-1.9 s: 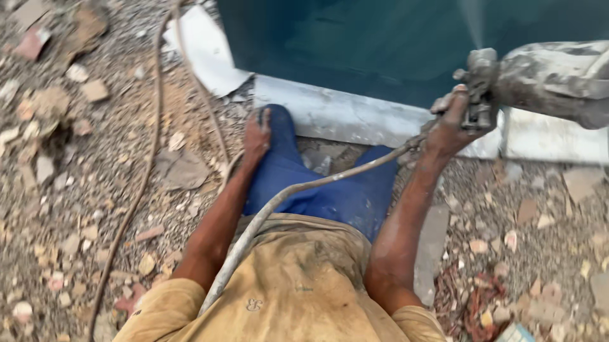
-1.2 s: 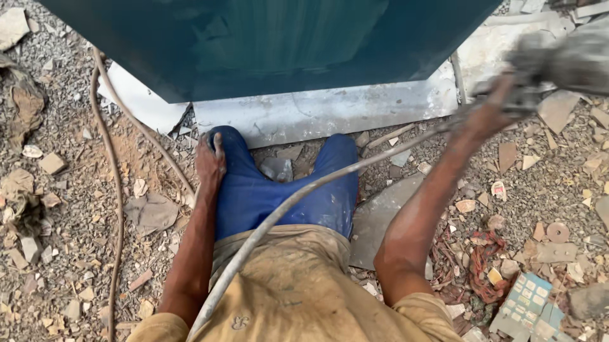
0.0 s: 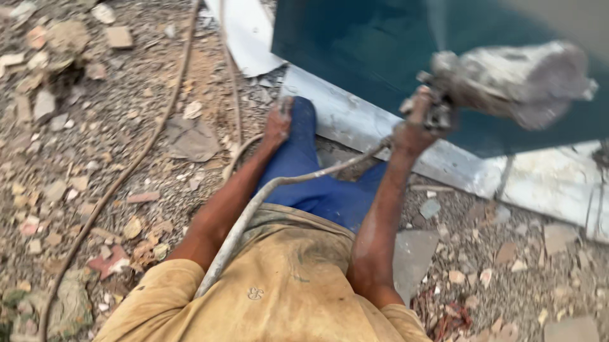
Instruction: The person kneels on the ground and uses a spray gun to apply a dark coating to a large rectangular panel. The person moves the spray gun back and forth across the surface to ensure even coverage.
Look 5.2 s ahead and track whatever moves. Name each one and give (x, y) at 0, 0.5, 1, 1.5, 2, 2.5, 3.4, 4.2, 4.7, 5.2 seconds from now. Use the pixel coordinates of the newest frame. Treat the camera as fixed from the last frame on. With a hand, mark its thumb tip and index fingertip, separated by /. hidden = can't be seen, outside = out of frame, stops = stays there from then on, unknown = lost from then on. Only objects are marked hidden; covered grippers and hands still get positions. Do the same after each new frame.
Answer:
paint-stained metal spray gun: (481, 81) (608, 214) (579, 178) (419, 65) (484, 101) (606, 221) (427, 72) (563, 169) (608, 234) (455, 110)
long grey-brown air hose: (274, 183) (332, 206) (326, 197) (243, 182) (276, 187) (332, 209) (251, 185) (317, 198) (331, 208) (270, 192)
right hand: (425, 87)/(431, 83) (560, 196)/(578, 203) (527, 168)/(534, 168) (372, 75)/(375, 73) (436, 106)/(444, 98) (564, 203)/(585, 207) (381, 83)/(384, 82) (510, 159)/(519, 153) (571, 216)/(578, 233) (414, 113)/(422, 106)

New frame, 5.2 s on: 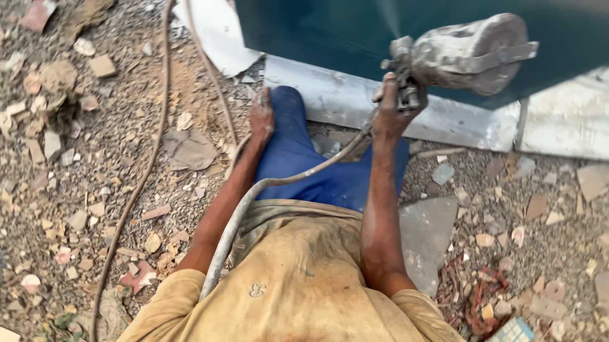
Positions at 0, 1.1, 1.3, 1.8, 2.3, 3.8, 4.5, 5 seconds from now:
paint-stained metal spray gun: (434, 61) (600, 152) outside (553, 117) (360, 35) (502, 145) (284, 118) (288, 130)
long grey-brown air hose: (263, 184) (327, 200) (343, 200) (307, 186) (240, 189) (231, 178) (238, 225) (225, 219)
left hand: (267, 81)/(270, 90) (260, 85)/(265, 88) (266, 85)/(264, 85) (265, 85)/(267, 86) (266, 80)/(271, 83) (232, 202)/(242, 175) (243, 221)/(242, 211) (292, 91)/(296, 64)
right hand: (392, 74)/(399, 64) (547, 145)/(562, 146) (578, 160)/(592, 164) (496, 119)/(507, 115) (324, 67)/(329, 59) (496, 200)/(531, 180) (276, 143)/(281, 112) (267, 169)/(271, 134)

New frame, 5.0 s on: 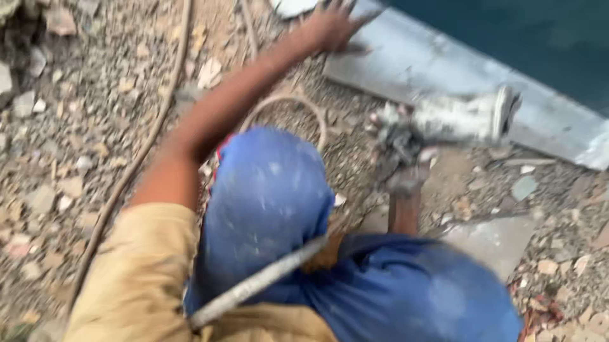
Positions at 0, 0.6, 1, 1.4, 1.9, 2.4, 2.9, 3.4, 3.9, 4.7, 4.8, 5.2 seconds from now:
paint-stained metal spray gun: (436, 122) (569, 63) outside outside outside outside outside outside outside outside outside outside
long grey-brown air hose: (300, 255) (309, 225) (317, 219) (369, 218) (380, 204) (353, 182) (328, 171) (379, 190) (403, 191) (335, 169) (328, 166) (356, 176)
left hand: (371, 52)/(384, 11) (82, 141)/(56, 142) (157, 127)/(114, 81) (279, 176)/(265, 90) (389, 200)/(390, 151) (356, 223)/(375, 199) (345, 249)/(351, 233) (333, 226)/(316, 194) (331, 263)/(341, 234) (286, 273)/(291, 253) (284, 272)/(286, 256) (294, 273)/(298, 255)
right hand: (381, 182)/(389, 121) (529, 104)/(536, 27) outside outside outside outside (500, 2)/outside outside outside (547, 50)/(520, 14) (510, 25)/outside (604, 78)/(594, 50)

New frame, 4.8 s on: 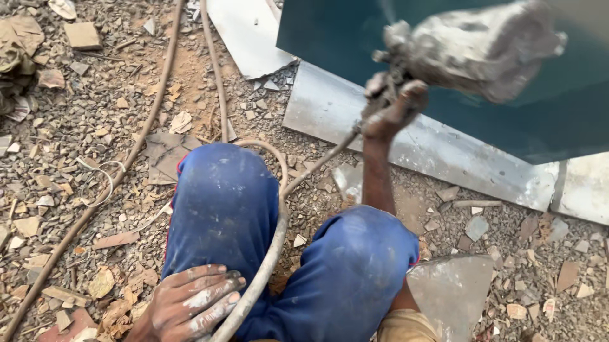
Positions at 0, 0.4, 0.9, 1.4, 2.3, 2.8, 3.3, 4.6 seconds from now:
paint-stained metal spray gun: (442, 52) (526, 104) outside (564, 162) (552, 139) outside (532, 136) outside
long grey-brown air hose: (283, 207) (313, 218) (362, 243) (321, 226) (316, 226) (342, 238) (317, 225) (344, 243)
left hand: (228, 311)/(231, 293) (238, 311)/(243, 291) (276, 298)/(302, 289) (272, 315)/(283, 293) (251, 331)/(264, 289) (308, 328)/(312, 278) (269, 333)/(273, 285) (299, 310)/(317, 279)
right hand: (417, 90)/(401, 72) (500, 131)/(490, 110) outside (545, 192)/(537, 152) (534, 166)/(527, 132) outside (511, 167)/(486, 135) outside

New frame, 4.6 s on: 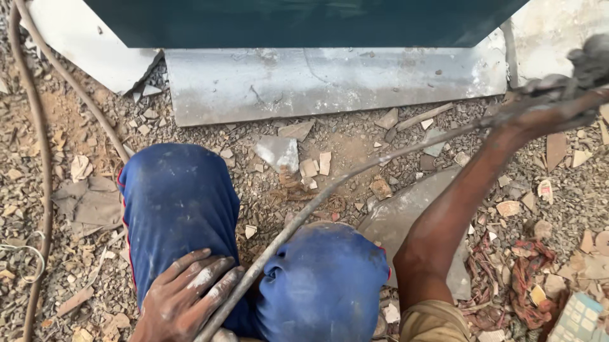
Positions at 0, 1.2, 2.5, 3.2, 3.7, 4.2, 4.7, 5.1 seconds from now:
paint-stained metal spray gun: (592, 66) (329, 8) (281, 15) (519, 46) (556, 56) (253, 30) (447, 34) (586, 83)
long grey-brown air hose: (310, 207) (238, 208) (232, 229) (303, 209) (300, 210) (231, 243) (282, 216) (323, 208)
left hand: (225, 304)/(235, 267) (183, 332)/(181, 308) (182, 324)/(176, 307) (212, 314)/(221, 275) (223, 311)/(231, 272) (182, 331)/(175, 312) (199, 326)/(203, 295) (227, 312)/(244, 273)
right hand: (605, 95)/(584, 73) (311, 49)/(306, 33) (275, 59)/(269, 48) (498, 77)/(491, 66) (534, 80)/(528, 74) (245, 72)/(243, 57) (429, 67)/(418, 48) (576, 108)/(581, 90)

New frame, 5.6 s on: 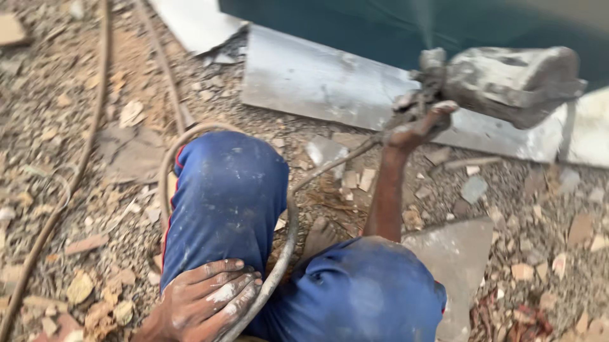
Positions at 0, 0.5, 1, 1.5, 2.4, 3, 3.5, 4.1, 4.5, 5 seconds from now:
paint-stained metal spray gun: (471, 81) (369, 33) (598, 173) outside (435, 47) outside (512, 88) (376, 21) (585, 136) outside
long grey-brown air hose: (292, 220) (281, 241) (331, 228) (329, 226) (293, 234) (343, 239) (309, 229) (295, 244) (331, 231) (331, 237)
left hand: (232, 315)/(247, 287) (225, 315)/(232, 294) (261, 309)/(282, 277) (255, 310)/(278, 278) (228, 318)/(234, 297) (278, 305)/(297, 274) (243, 317)/(263, 282) (231, 319)/(235, 296) (251, 315)/(273, 278) (266, 309)/(287, 277)
right hand: (453, 110)/(432, 84) (349, 69)/(349, 59) (567, 189)/(566, 168) (588, 178)/(583, 160) (421, 84)/(400, 63) outside (501, 118)/(468, 97) (366, 60)/(353, 57) (567, 156)/(557, 137) (594, 173)/(564, 151)

